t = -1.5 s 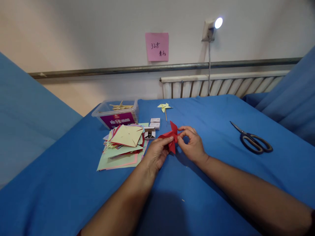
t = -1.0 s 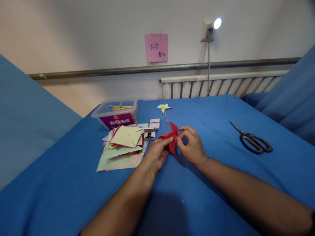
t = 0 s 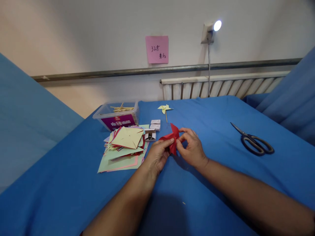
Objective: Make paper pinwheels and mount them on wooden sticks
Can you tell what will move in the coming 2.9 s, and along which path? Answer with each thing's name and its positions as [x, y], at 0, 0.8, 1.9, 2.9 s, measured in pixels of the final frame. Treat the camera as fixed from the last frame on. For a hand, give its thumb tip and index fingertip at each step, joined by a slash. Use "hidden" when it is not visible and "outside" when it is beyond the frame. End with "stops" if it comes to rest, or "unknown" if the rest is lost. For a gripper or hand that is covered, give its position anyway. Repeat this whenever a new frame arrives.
right hand: [179, 141]/[179, 144] [179, 141]/[180, 143] [179, 134]/[178, 137] [176, 138]/[177, 139]

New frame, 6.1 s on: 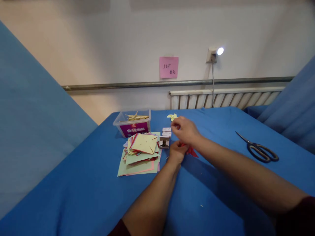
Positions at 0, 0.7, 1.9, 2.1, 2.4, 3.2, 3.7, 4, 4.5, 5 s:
red paper pinwheel: [190, 150] [183, 137] [185, 138] [185, 138] [185, 138] [185, 139] [185, 139] stops
left hand: [187, 139]/[186, 140] [184, 138]/[180, 138] [185, 138]/[182, 138] [185, 138]/[182, 139] [185, 139]/[182, 139] [185, 139]/[182, 139] [186, 139]/[182, 140] [186, 139]/[183, 140] [187, 140]/[183, 140] [190, 142]/[187, 141]
right hand: [174, 128]/[172, 128] [197, 142]/[193, 141] [194, 141]/[194, 143] [195, 145]/[195, 147] [195, 144]/[196, 145] [197, 143]/[196, 144] [199, 143]/[199, 144] [198, 144]/[199, 145] [196, 138]/[194, 139] [192, 142]/[191, 143]

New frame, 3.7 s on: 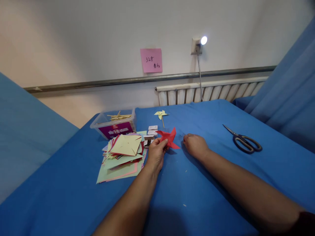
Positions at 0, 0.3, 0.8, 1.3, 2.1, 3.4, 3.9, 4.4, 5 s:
red paper pinwheel: [169, 139] [169, 139] [171, 139] [171, 139] [172, 139] [175, 143] [174, 143] [175, 142] [177, 135]
left hand: [169, 139]/[166, 140] [169, 140]/[166, 140] [171, 140]/[168, 140] [173, 142]/[171, 140] [173, 142]/[171, 142] [175, 146]/[174, 144] [175, 145]/[173, 144] [174, 144]/[172, 142] [167, 141]/[163, 136]
right hand: [185, 141]/[185, 142] [185, 142]/[186, 143] [179, 137]/[179, 138] [176, 142]/[175, 143] [175, 141]/[175, 143] [177, 146]/[173, 143] [175, 143]/[176, 145] [174, 142]/[177, 142] [178, 136]/[180, 138]

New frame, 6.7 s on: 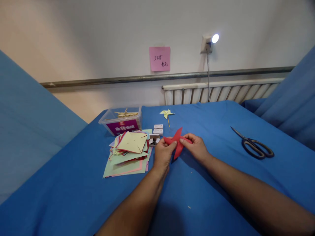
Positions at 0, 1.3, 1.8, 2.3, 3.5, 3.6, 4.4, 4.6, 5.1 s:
thin wooden stick: hidden hidden hidden hidden hidden hidden [191, 116] [186, 127] [185, 128]
right hand: [180, 140]/[181, 142] [151, 124]/[148, 123] [135, 120]/[136, 118] [133, 126]/[131, 126] [140, 123]/[139, 122] [139, 121]/[137, 120] [201, 120]/[201, 126] [198, 124]/[198, 127] [196, 123]/[197, 127]

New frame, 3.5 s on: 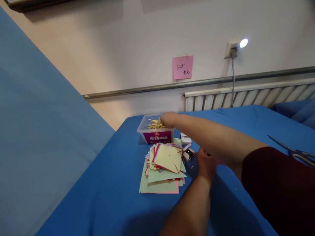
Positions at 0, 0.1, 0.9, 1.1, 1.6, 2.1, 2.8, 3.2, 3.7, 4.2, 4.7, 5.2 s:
red paper pinwheel: hidden hidden [218, 147] [214, 147] [211, 145] [220, 150] [208, 144] [206, 144] stops
thin wooden stick: hidden hidden [226, 121] [220, 132] [220, 133] [229, 131] [232, 134] [214, 152] [220, 155] [221, 159] stops
left hand: [222, 151]/[215, 151] [223, 151]/[214, 153] [219, 148]/[211, 143] [217, 148]/[209, 146] [215, 146]/[205, 138] [222, 151]/[217, 148] [211, 145]/[205, 144] [209, 145]/[205, 145] [208, 144]/[203, 143] stops
right hand: [169, 128]/[166, 127] [168, 126]/[166, 125] [240, 125]/[238, 131] [235, 129]/[234, 132] [235, 128]/[233, 133] [232, 129]/[228, 133] [231, 131]/[223, 134] [211, 149]/[209, 154] [213, 147]/[213, 152] stops

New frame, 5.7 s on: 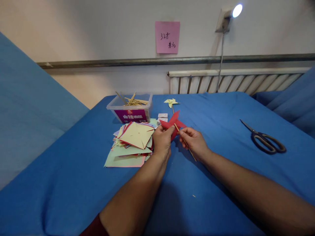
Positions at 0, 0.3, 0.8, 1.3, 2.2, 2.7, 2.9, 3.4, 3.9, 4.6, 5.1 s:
thin wooden stick: [185, 142] [185, 142] [183, 139] [183, 137] [183, 136] [183, 136] [183, 136] [183, 137] [182, 133] stops
right hand: [179, 132]/[179, 135] [179, 131]/[180, 135] [178, 132]/[180, 136] [178, 131]/[180, 136] [179, 132]/[180, 137] [179, 133]/[180, 137] [179, 133]/[180, 137] [179, 132]/[180, 137] [183, 133]/[182, 125] [180, 135]/[174, 130] [182, 134]/[175, 130]

